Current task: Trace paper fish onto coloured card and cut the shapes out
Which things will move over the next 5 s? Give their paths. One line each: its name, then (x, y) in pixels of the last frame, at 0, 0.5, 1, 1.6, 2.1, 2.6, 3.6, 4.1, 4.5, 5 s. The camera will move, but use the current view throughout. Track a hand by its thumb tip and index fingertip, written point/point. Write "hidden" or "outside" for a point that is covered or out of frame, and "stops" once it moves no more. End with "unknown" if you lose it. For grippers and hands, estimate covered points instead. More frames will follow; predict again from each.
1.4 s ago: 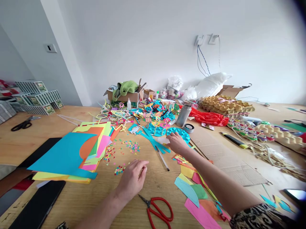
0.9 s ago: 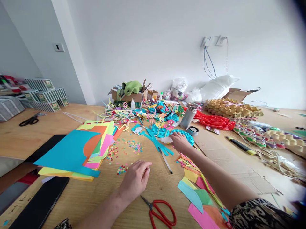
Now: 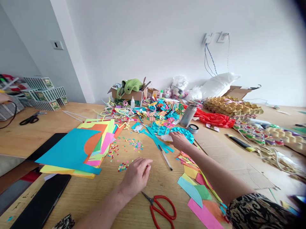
red-handled scissors: (160, 208) (160, 208) (160, 208) (160, 208) (160, 208) (160, 208) (162, 219) (158, 216) (141, 208) (133, 219)
light blue card piece: (190, 190) (190, 190) (186, 185) (180, 204) (189, 208) (188, 207) (183, 207) (183, 207) (180, 204) (148, 197)
white pen with black tip: (166, 159) (166, 159) (166, 159) (166, 159) (166, 159) (166, 159) (161, 155) (170, 148) stops
pink card piece: (204, 215) (204, 215) (201, 223) outside outside outside outside outside (194, 227) (155, 215)
yellow card piece: (190, 172) (190, 172) (190, 171) (179, 180) (176, 180) (176, 180) (176, 180) (176, 180) (176, 181) (150, 174)
dark red card piece: (200, 179) hidden hidden (188, 187) (193, 187) (193, 187) (187, 190) (187, 190) (187, 188) (157, 179)
green card piece: (202, 192) (202, 192) (197, 195) (191, 199) stops
lime yellow card piece: (188, 179) (188, 179) (182, 184) (175, 190) (176, 191) (176, 191) (176, 191) (176, 191) (174, 191) (170, 193)
left hand: (147, 165)/(153, 163) (148, 166)/(153, 164) (150, 167)/(154, 166) (151, 168)/(155, 166) (177, 219)/(184, 202) (178, 218)/(185, 202) (162, 225)/(160, 215) (157, 218)/(157, 213) (139, 205)/(143, 206) (130, 214)/(135, 217)
right hand: (172, 142)/(169, 136) (192, 178)/(187, 170) (187, 199)/(186, 179) (187, 202)/(185, 186) (206, 188)/(204, 192) (198, 181)/(188, 175) (170, 162)/(171, 164) (177, 155)/(178, 153) outside/(185, 195) (154, 211)/(151, 182)

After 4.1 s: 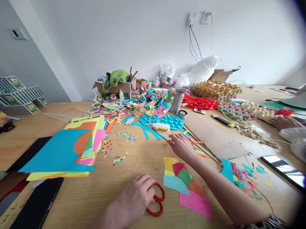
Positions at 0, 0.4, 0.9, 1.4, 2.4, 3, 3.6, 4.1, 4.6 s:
red-handled scissors: (153, 197) (138, 193) (130, 206) (131, 206) (134, 199) (141, 190) (138, 185) (136, 182) (135, 187)
light blue card piece: (176, 184) (173, 183) (144, 183) (147, 182) (144, 156) (142, 151) stops
pink card piece: (196, 204) (186, 199) (151, 197) (161, 196) (152, 166) (149, 158) (152, 158) stops
yellow card piece: (170, 163) (170, 164) (145, 162) (145, 162) (143, 150) (142, 146) stops
dark red card piece: (179, 168) (179, 168) (151, 166) (152, 165) hidden (151, 150) stops
green card piece: (185, 176) (185, 176) (185, 176) (185, 176) (149, 174) (144, 164) stops
lime yellow card piece: (169, 173) (168, 173) (165, 176) (161, 179) (159, 180) (152, 166) stops
left hand: (154, 199)/(153, 194) (136, 192)/(140, 191) (129, 201)/(133, 202) (131, 204)/(136, 203) (138, 201)/(138, 199) (147, 198)/(146, 190) (139, 156)/(138, 150) (139, 156)/(137, 149) (136, 153)/(136, 150)
right hand: (169, 141)/(169, 139) (183, 204)/(177, 175) (150, 193)/(145, 169) (174, 162)/(173, 151) (151, 182)/(146, 149) (147, 157)/(146, 143) (144, 186)/(143, 185) (143, 175)/(145, 181) (140, 194)/(142, 187)

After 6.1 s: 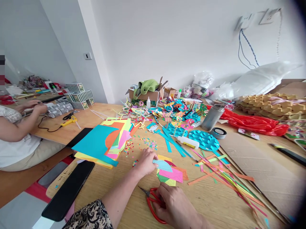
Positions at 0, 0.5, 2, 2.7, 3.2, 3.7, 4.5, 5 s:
red-handled scissors: (153, 201) (155, 198) (191, 164) (194, 171) stops
light blue card piece: (163, 165) (163, 165) (174, 149) (179, 144) (178, 146) stops
left hand: (156, 165)/(157, 160) (155, 165)/(157, 160) (183, 152)/(178, 153) (189, 146)/(184, 147) (188, 148)/(183, 150) stops
right hand: (161, 201)/(160, 203) (160, 197)/(160, 199) (184, 160)/(188, 164) (185, 159)/(185, 169) stops

